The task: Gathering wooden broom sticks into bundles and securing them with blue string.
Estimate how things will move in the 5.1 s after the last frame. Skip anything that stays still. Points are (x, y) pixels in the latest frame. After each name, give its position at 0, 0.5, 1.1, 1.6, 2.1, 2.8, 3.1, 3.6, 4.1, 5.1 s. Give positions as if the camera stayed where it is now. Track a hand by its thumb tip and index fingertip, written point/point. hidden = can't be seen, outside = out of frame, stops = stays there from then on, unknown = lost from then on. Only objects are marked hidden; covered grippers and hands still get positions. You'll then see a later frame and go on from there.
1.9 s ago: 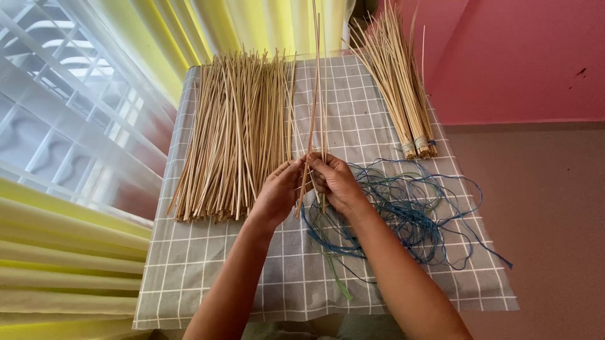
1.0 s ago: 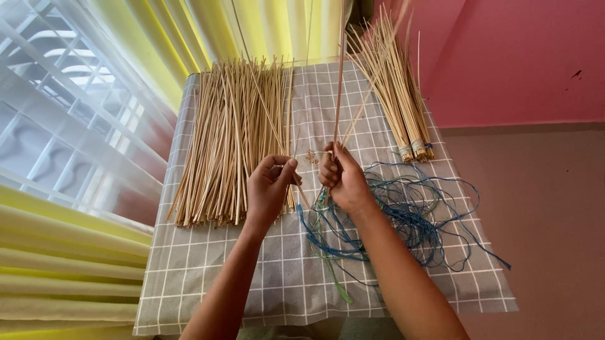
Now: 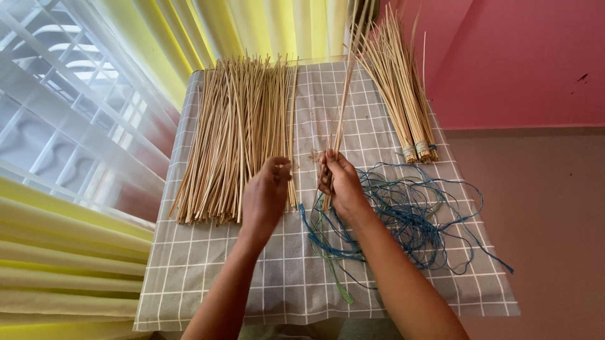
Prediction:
untied bunch of thin broom sticks: (342, 111) (330, 111) (331, 112) (326, 114) (336, 116) (333, 116) (316, 115) (323, 115) (319, 116) (339, 116)
left hand: (287, 168)/(285, 166) (248, 170)/(246, 182) (271, 164)/(274, 168) (307, 173)/(307, 175) (251, 165)/(240, 173) (258, 170)/(254, 173) (304, 183)/(299, 184) (237, 172)/(229, 181) (304, 176)/(297, 180) (275, 177)/(270, 182)
right hand: (329, 151)/(322, 162) (326, 156)/(318, 167) (325, 153)/(316, 166) (312, 163)/(305, 167) (326, 155)/(322, 166) (323, 153)/(313, 165) (307, 167)/(302, 175) (319, 163)/(314, 174) (311, 164)/(300, 172) (328, 157)/(320, 168)

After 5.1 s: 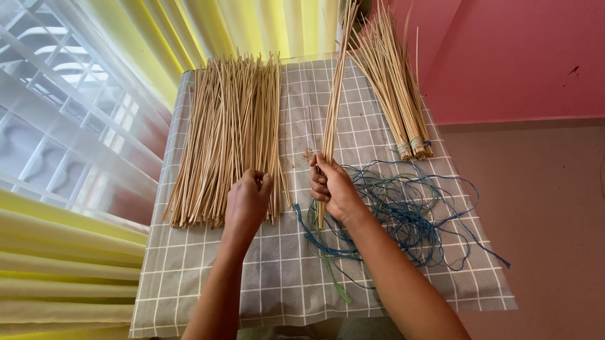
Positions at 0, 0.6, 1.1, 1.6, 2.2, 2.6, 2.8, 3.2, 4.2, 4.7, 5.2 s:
untied bunch of thin broom sticks: (332, 113) (317, 114) (332, 114) (330, 115) (319, 116) (338, 115) (336, 116) (325, 114) (334, 115) (322, 114) (331, 114)
left hand: (269, 176)/(264, 182) (297, 183)/(295, 187) (281, 170)/(271, 177) (278, 171)/(272, 179) (297, 172)/(294, 177) (284, 185)/(276, 192) (279, 181)/(275, 190) (303, 183)/(296, 187) (250, 160)/(245, 169) (274, 168)/(270, 179) (244, 163)/(235, 175)
right hand: (322, 155)/(314, 166) (303, 164)/(293, 168) (318, 158)/(314, 167) (319, 156)/(314, 167) (310, 160)/(304, 171) (319, 157)/(313, 168) (318, 156)/(313, 168) (313, 159)/(302, 168) (319, 156)/(311, 167) (309, 162)/(304, 172) (315, 159)/(308, 169)

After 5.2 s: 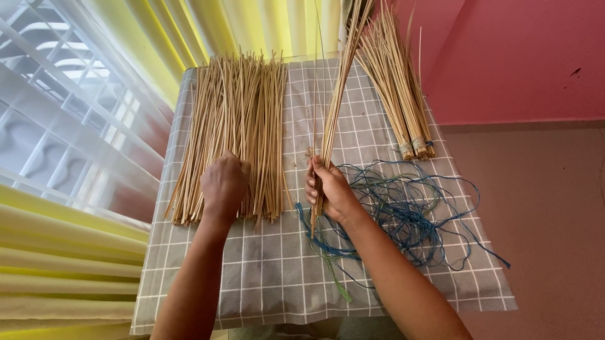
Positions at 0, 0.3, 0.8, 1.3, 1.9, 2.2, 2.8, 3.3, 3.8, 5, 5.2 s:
untied bunch of thin broom sticks: (333, 113) (333, 114) (329, 113) (328, 111) (321, 113) (325, 113) (323, 113) (324, 114) (203, 107) (276, 116) (274, 116)
left hand: (245, 162)/(236, 174) (272, 160)/(270, 166) (252, 162)/(246, 170) (242, 163)/(235, 170) (304, 181)/(296, 184) (249, 162)/(239, 174) (286, 175)/(280, 179) (287, 139)/(288, 137) (215, 88)/(218, 124) (296, 126)/(296, 157) (296, 129)/(297, 146)
right hand: (316, 158)/(310, 168) (317, 154)/(307, 167) (315, 158)/(309, 172) (314, 158)/(309, 173) (307, 162)/(300, 171) (312, 156)/(307, 172) (313, 157)/(299, 164) (312, 161)/(305, 179) (322, 149)/(293, 164) (290, 195)/(283, 200) (298, 183)/(289, 190)

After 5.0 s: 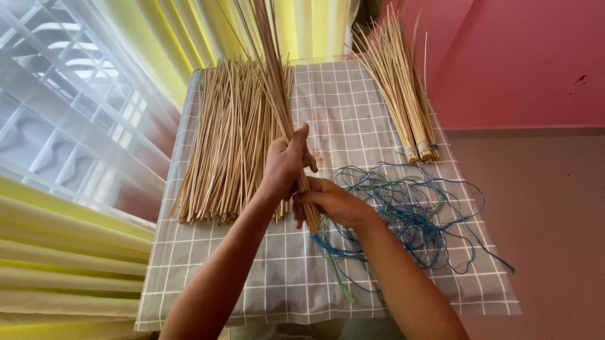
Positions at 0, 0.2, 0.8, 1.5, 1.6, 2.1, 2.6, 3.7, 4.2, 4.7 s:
untied bunch of thin broom sticks: (285, 118) (282, 118) (319, 112) (332, 112) (329, 112) (329, 113) (328, 113) (341, 115) stops
left hand: (304, 128)/(304, 159) (304, 131)/(305, 148) (263, 183)/(256, 190) (289, 180)/(288, 179) (299, 182)/(299, 182) (304, 184)/(301, 180) (295, 182)/(295, 185) (311, 183)/(304, 185) (282, 179)/(275, 186) (289, 179)/(281, 182)
right hand: (297, 196)/(290, 201) (304, 184)/(296, 191) (314, 173)/(308, 176) (309, 166)/(302, 167) (306, 169)/(301, 168) (305, 169)/(298, 172) (312, 167)/(306, 176) (320, 161)/(307, 165) (325, 158)/(317, 174) (325, 157)/(310, 167)

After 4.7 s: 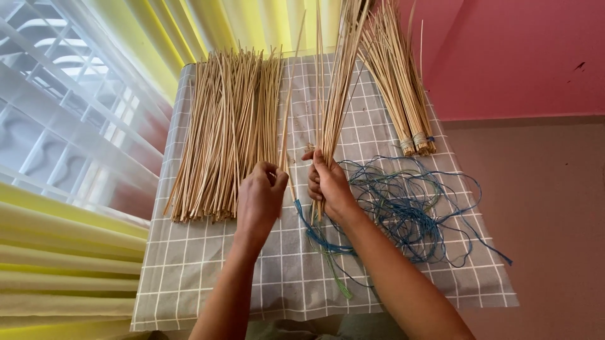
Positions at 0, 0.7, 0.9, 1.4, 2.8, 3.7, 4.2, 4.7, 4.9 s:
untied bunch of thin broom sticks: (337, 109) (340, 107) (342, 107) (322, 107) (335, 107) (333, 105) (322, 104) (328, 103) (329, 102)
left hand: (283, 173)/(275, 176) (296, 178)/(285, 184) (286, 174)/(278, 182) (302, 154)/(296, 160) (255, 162)/(248, 171) (274, 147)/(275, 156) (258, 154)/(252, 160) (239, 157)/(230, 164) (238, 146)/(243, 158)
right hand: (319, 150)/(304, 161) (320, 150)/(313, 164) (322, 152)/(314, 165) (311, 154)/(311, 173) (315, 152)/(308, 165) (317, 151)/(303, 163) (306, 157)/(302, 172) (310, 156)/(307, 171) (312, 156)/(307, 169)

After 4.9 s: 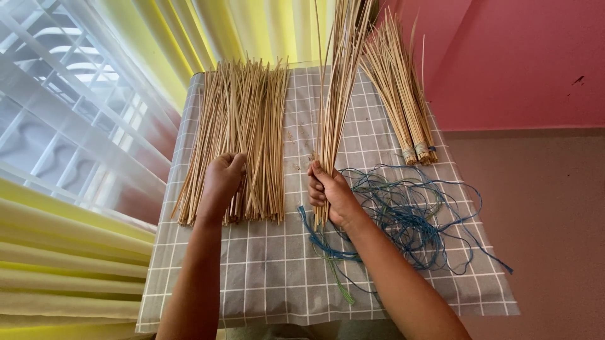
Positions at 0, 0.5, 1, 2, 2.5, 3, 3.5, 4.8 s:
untied bunch of thin broom sticks: (335, 111) (323, 110) (315, 113) (340, 113) (327, 115) (329, 116) (334, 115) (335, 114)
left hand: (245, 152)/(249, 164) (293, 147)/(295, 155) (298, 147)/(298, 148) (252, 165)/(250, 173) (306, 178)/(302, 181) (257, 177)/(246, 187) (257, 182)/(253, 196) (245, 165)/(240, 175)
right hand: (317, 163)/(312, 176) (304, 171)/(303, 172) (307, 170)/(301, 182) (320, 160)/(312, 170) (313, 163)/(299, 169) (312, 164)/(307, 177) stops

